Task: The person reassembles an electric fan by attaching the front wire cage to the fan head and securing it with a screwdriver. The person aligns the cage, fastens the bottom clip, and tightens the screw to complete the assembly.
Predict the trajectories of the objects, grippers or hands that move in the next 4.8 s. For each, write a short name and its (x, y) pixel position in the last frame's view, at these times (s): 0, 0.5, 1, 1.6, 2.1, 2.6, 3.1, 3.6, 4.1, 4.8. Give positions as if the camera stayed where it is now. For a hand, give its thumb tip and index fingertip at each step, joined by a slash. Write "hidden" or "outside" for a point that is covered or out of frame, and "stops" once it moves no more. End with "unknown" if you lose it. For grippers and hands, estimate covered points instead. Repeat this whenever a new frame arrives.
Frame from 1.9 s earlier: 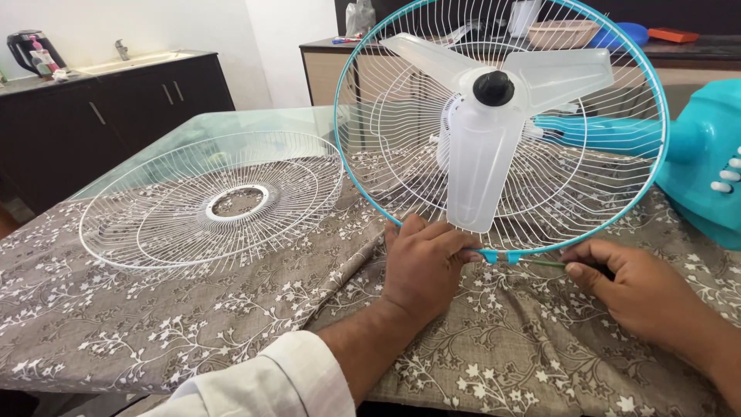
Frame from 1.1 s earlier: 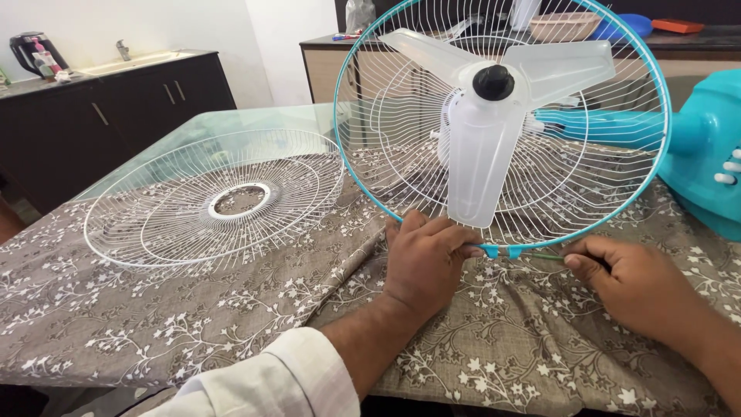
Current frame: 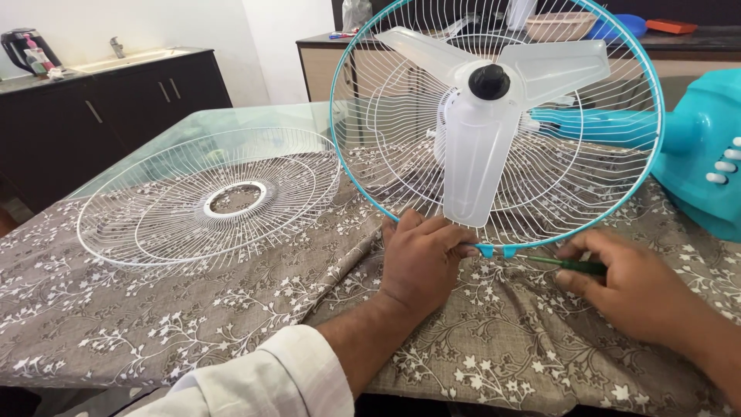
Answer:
turquoise table fan: (509, 117) (510, 119) (509, 119) (506, 119) (508, 116) (519, 102) (533, 93) (540, 91) (542, 90) (526, 100)
green-handled screwdriver: (565, 264) (556, 263) (557, 259) (554, 258) (554, 258) (583, 205) (600, 149) (556, 114) (554, 115) (563, 160)
left hand: (471, 249)/(471, 243) (472, 251)/(471, 243) (469, 250)/(468, 246) (470, 249)/(468, 244) (473, 246)/(472, 236) (480, 157)/(475, 152) (475, 103)/(468, 99) (466, 101)/(479, 82) (490, 115)/(480, 95) (494, 155)/(488, 143)
right hand: (558, 270)/(566, 261) (558, 260)/(560, 260) (560, 251)/(567, 260) (558, 256)/(563, 255) (553, 257)/(577, 267) (584, 208)/(592, 212) (599, 159)/(604, 153) (552, 122)/(558, 108) (554, 123)/(558, 113) (567, 165)/(568, 162)

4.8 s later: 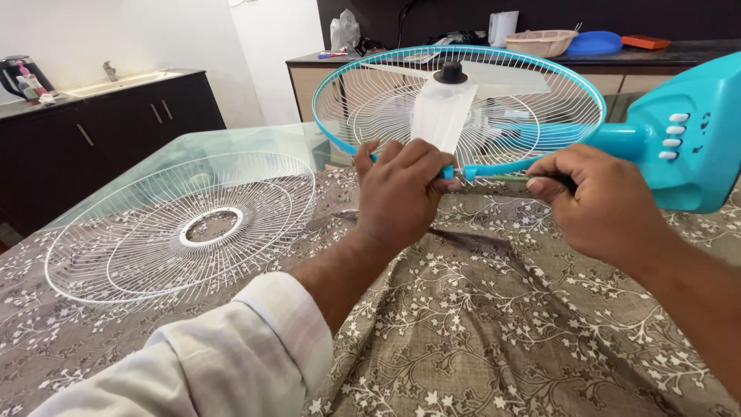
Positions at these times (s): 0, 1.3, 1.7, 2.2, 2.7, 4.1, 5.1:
turquoise table fan: (486, 122) (474, 135) (473, 134) (474, 135) (475, 141) (472, 149) (463, 150)
green-handled screwdriver: (528, 178) (524, 268) (526, 269) (523, 265) (529, 295) (626, 290) (587, 290)
left hand: (458, 176)/(452, 163) (458, 269)/(455, 255) (462, 262)/(456, 250) (461, 261)/(456, 250) (458, 284)/(454, 272) (346, 225)/(314, 217) (372, 262)/(369, 263)
right hand: (531, 184)/(534, 181) (525, 275)/(528, 259) (524, 275)/(531, 261) (523, 264)/(527, 256) (524, 301)/(531, 300) (609, 258)/(614, 255) (377, 270)/(382, 265)

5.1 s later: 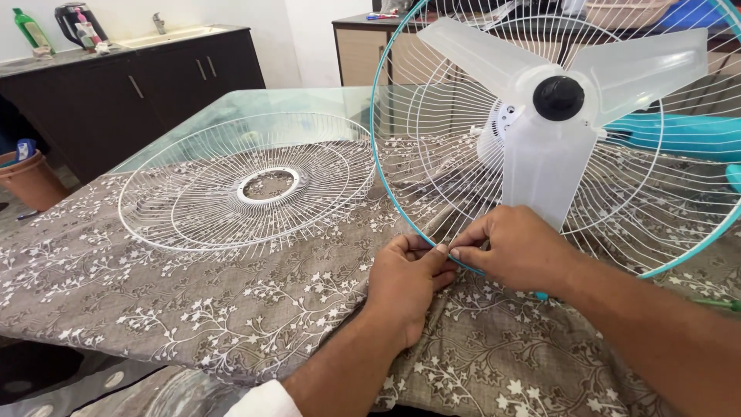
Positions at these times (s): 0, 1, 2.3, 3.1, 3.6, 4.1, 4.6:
left hand: (443, 246)/(438, 246) (440, 249)/(439, 246) (448, 243)/(439, 244) (652, 252)/(669, 229) (659, 268)/(658, 256) (683, 247)/(671, 239) outside/(738, 118)
right hand: (450, 255)/(453, 250) (447, 253)/(456, 257) (457, 262)/(460, 253) (711, 238)/(689, 247) (702, 244)/(684, 248) (726, 216)/(710, 220) outside

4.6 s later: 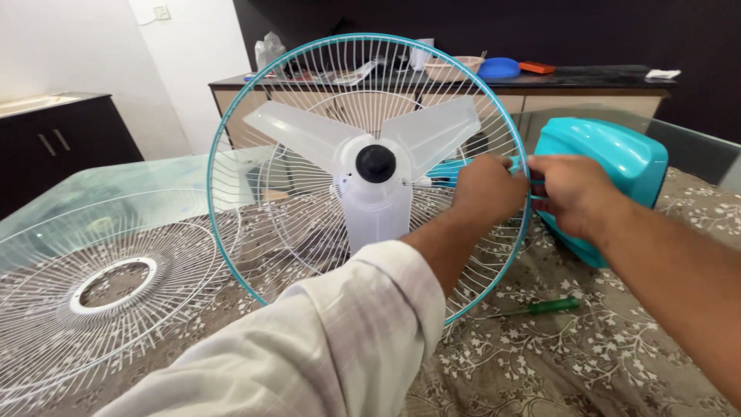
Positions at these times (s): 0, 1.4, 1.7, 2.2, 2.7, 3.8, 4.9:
turquoise table fan: (399, 181) (397, 183) (396, 184) (397, 183) (417, 203) (391, 194) (390, 187)
left hand: (525, 174)/(515, 168) (531, 161)/(514, 170) (536, 160)/(515, 179) (525, 169)/(492, 159) (435, 141)/(422, 130) (215, 249)/(232, 253) (193, 142)/(218, 170)
right hand: (532, 158)/(521, 166) (522, 136)/(514, 155) (523, 135)/(513, 155) (516, 132)/(513, 152) (474, 118)/(500, 105) (245, 275)/(245, 273) (248, 221)/(220, 182)

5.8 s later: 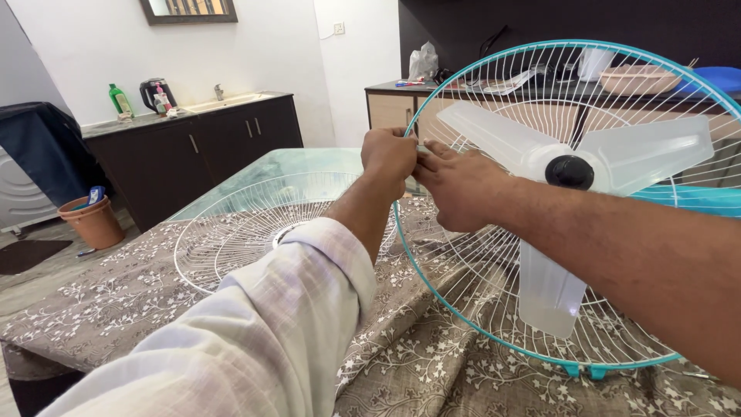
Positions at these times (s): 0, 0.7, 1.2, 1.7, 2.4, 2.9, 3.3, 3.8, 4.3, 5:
turquoise table fan: (581, 185) (584, 202) (595, 212) (590, 220) (587, 216) (577, 206) (577, 209) (574, 211) (571, 212) (566, 216)
left hand: (414, 137)/(416, 141) (474, 91)/(450, 80) (714, 132)/(695, 107) (706, 146)/(716, 110) (684, 114)/(661, 88) (508, 53)/(504, 55) (519, 50)/(521, 59) (519, 56)/(523, 55) (579, 79)/(590, 54) (624, 63)/(610, 67)
right hand: (451, 206)/(411, 158) (558, 133)/(563, 99) (740, 124)/(718, 122) (736, 125)/(717, 133) (710, 126)/(709, 119) (690, 126)/(722, 78) (665, 139)/(664, 94) (672, 155)/(645, 110) (653, 141)/(640, 84) (658, 145)/(646, 84)

